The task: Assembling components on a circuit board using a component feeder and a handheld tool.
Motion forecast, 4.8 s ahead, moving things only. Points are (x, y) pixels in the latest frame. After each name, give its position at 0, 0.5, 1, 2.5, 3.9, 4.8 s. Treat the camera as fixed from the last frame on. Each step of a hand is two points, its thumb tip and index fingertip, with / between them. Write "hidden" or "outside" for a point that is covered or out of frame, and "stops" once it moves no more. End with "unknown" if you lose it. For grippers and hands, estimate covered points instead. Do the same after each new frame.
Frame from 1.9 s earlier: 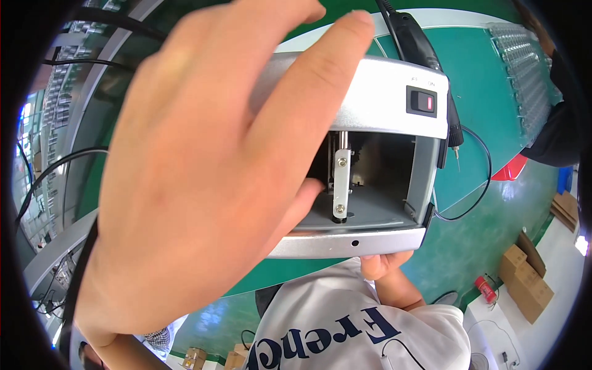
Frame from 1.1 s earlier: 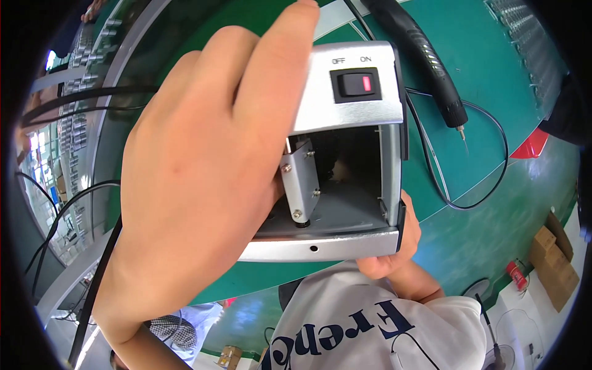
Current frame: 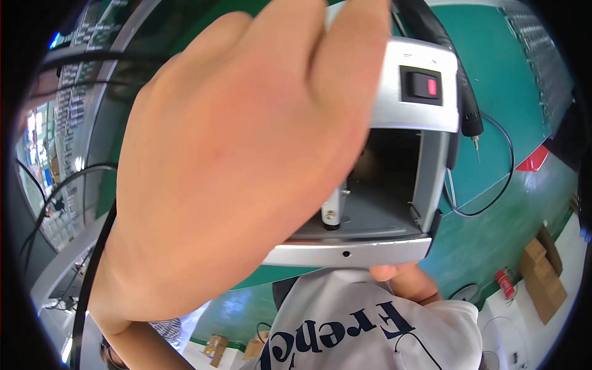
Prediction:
left hand: (308, 212)/(330, 141) (287, 197)/(282, 129) (303, 200)/(302, 140) (281, 176)/(272, 112) (286, 166)/(280, 101) (221, 182)/(223, 180)
right hand: (373, 242)/(393, 190) (384, 246)/(427, 212) (401, 241)/(428, 219) (395, 243)/(421, 211) (393, 237)/(411, 206) (387, 200)/(410, 156)

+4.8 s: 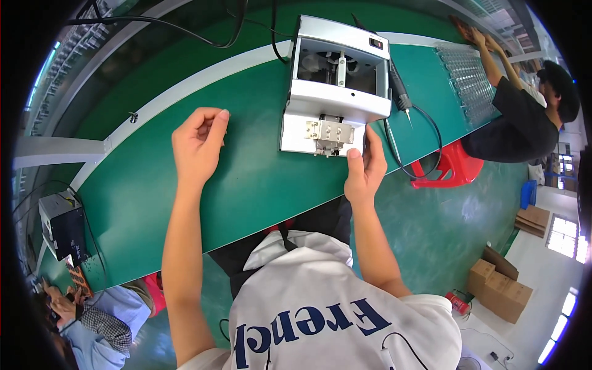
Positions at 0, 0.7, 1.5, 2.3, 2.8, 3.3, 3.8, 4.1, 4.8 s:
left hand: (227, 117)/(226, 119) (229, 122)/(230, 116) (225, 123)/(229, 116) (222, 121)/(226, 116) (221, 122)/(225, 116) (222, 122)/(227, 118) (220, 123)/(223, 118) (214, 123)/(217, 117) (209, 120)/(213, 115)

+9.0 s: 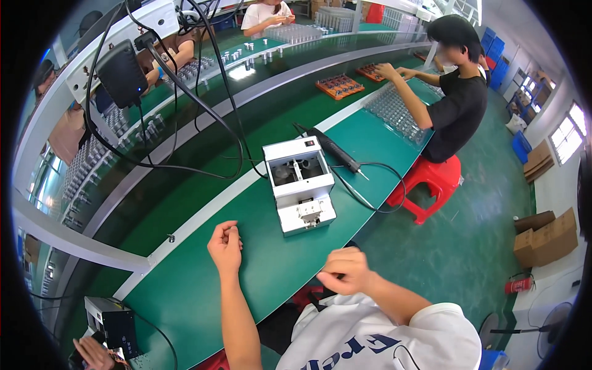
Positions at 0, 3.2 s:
left hand: (233, 227)/(236, 224) (203, 254)/(203, 250)

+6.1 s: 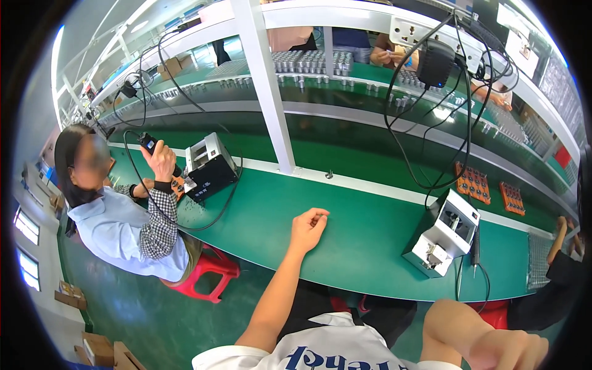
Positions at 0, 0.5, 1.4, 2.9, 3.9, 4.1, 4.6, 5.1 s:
black electric screwdriver: (475, 245) (475, 245) (475, 245) (475, 245) (475, 245) (475, 245) (480, 234) (475, 235)
orange tray of round metal components: (473, 183) (473, 183) (473, 183) (473, 183) (451, 170) (430, 174) (384, 234) (390, 250)
left hand: (325, 216)/(326, 214) (325, 216)/(327, 214) (354, 198)/(357, 198) (403, 158)/(408, 172) (397, 157)/(397, 155) (357, 151)/(356, 153) (298, 229)/(300, 231) (315, 248)/(314, 247)

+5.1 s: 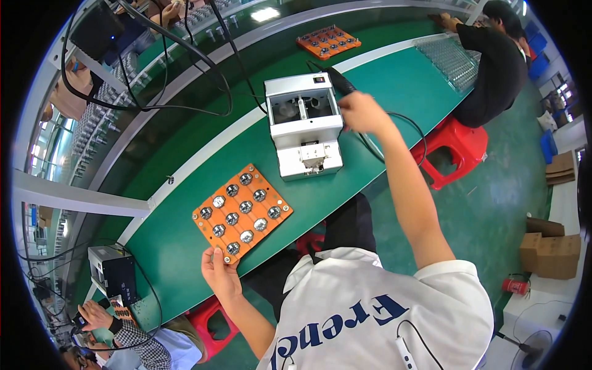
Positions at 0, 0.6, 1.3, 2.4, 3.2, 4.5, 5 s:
black electric screwdriver: (350, 92) (351, 81) (439, 122) (333, 139) (316, 123) (247, 178) (243, 183)
left hand: (215, 249)/(216, 248) (216, 245)/(216, 243) (218, 242)/(221, 234) (244, 247)/(224, 236) (241, 243)/(228, 238) (289, 225)/(282, 208) (289, 225)/(282, 209)
right hand: (342, 112)/(338, 115) (348, 89)/(359, 82) (452, 128)/(440, 80) (362, 120)/(361, 89) (328, 104)/(326, 87) (278, 159)/(271, 139) (267, 175)/(266, 164)

